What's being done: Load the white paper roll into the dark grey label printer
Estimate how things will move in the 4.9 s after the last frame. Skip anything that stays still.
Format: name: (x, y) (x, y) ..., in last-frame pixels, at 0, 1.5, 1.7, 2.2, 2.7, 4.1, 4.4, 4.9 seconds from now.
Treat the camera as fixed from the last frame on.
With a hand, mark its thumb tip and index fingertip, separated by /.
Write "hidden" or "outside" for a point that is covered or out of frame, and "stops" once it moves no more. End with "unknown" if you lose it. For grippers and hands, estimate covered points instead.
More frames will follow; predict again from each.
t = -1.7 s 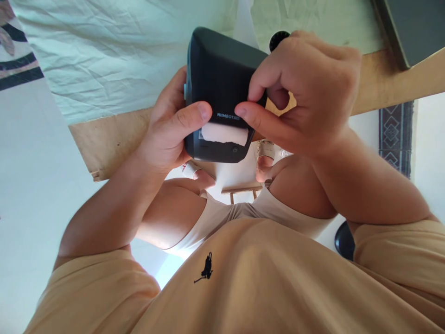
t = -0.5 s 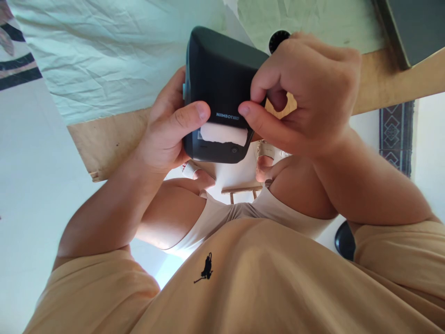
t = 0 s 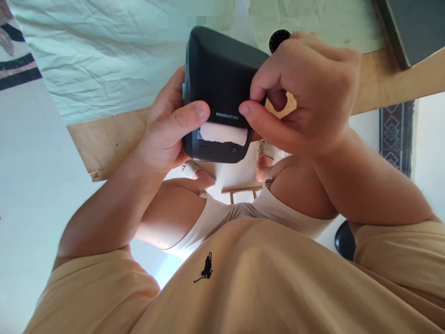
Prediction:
right hand: (251, 115)/(261, 104) (250, 115)/(260, 103) (251, 113)/(261, 104) (250, 116)/(259, 104) (246, 106)/(250, 64) (240, 100)/(248, 57) (241, 97)/(247, 58) (240, 105)/(249, 62)

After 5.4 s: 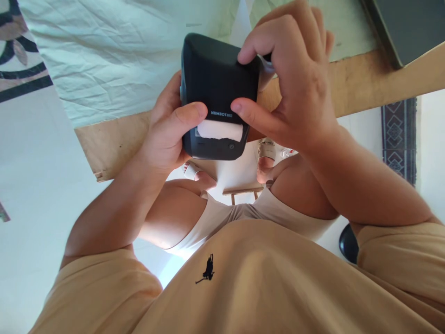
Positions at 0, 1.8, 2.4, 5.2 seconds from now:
left hand: (205, 106)/(209, 78) (177, 77)/(210, 73) (172, 75)/(210, 74) unknown
right hand: (235, 111)/(244, 59) (226, 120)/(239, 63) (227, 118)/(238, 62) (232, 114)/(238, 65)

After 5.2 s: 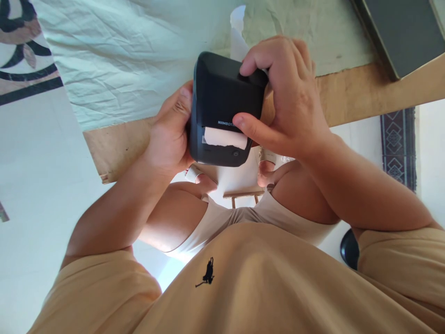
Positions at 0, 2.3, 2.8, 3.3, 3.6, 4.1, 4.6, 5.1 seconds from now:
thick white paper roll: (225, 138) (228, 108) (283, 77) (375, 27) (337, 27) (320, 25) (310, 38) (297, 63)
thin white paper roll with black core: hidden hidden hidden (275, 77) (275, 77) (275, 77) (275, 77) (283, 70)
right hand: (237, 122)/(243, 76) (226, 121)/(230, 95) unknown

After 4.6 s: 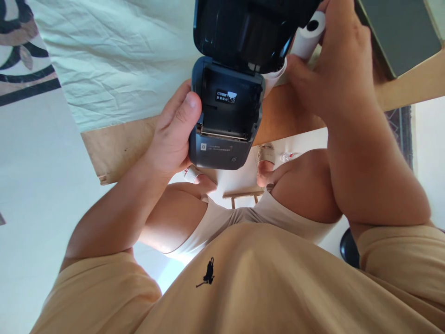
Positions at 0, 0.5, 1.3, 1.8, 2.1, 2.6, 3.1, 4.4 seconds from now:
dark grey label printer: (227, 102) (227, 103) (227, 102) (227, 103) (229, 112) stops
thick white paper roll: (308, 37) (279, 50) stops
thin white paper roll with black core: (275, 75) (283, 68) (298, 55) (313, 60) (305, 52) (316, 40) (319, 69) (298, 43)
left hand: (194, 90)/(220, 76) (193, 91)/(219, 76) (195, 91)/(220, 79) (196, 95)/(220, 74) (196, 94)/(218, 93) (199, 92)/(219, 92) (195, 91)/(215, 91) (196, 89)/(213, 89)
right hand: (300, 61)/(304, 21) (274, 77)/(272, 57) (288, 73)/(291, 45) (339, 55)/(302, 36) (317, 57)/(290, 40) (336, 44)/(301, 21) (292, 71)/(286, 57) (284, 77)/(291, 22)

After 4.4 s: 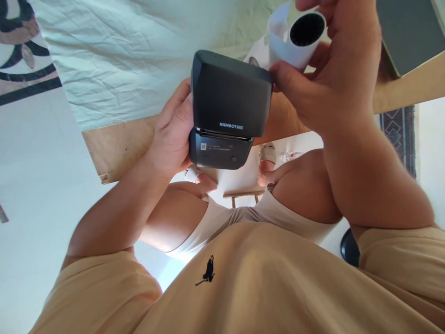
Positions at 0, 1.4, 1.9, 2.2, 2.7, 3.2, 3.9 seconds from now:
dark grey label printer: (228, 109) hidden hidden (220, 101) (223, 110) stops
thin white paper roll with black core: (300, 42) hidden (238, 153) (249, 99) (240, 88) (225, 101) (227, 107)

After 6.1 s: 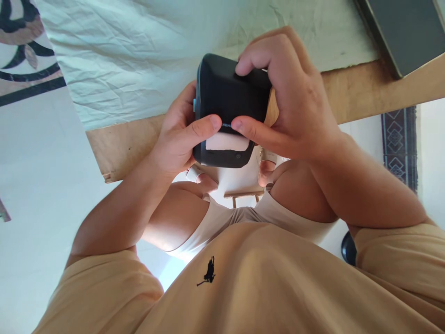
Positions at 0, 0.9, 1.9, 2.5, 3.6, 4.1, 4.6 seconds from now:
dark grey label printer: (229, 109) (229, 109) (231, 110) (230, 110) (228, 108) (223, 100) (224, 100)
right hand: (238, 125)/(240, 77) (238, 129)/(239, 78) (243, 128)/(240, 79) (243, 129)/(240, 80) (240, 132)/(237, 71) (242, 129)/(233, 56) (243, 131)/(238, 65)

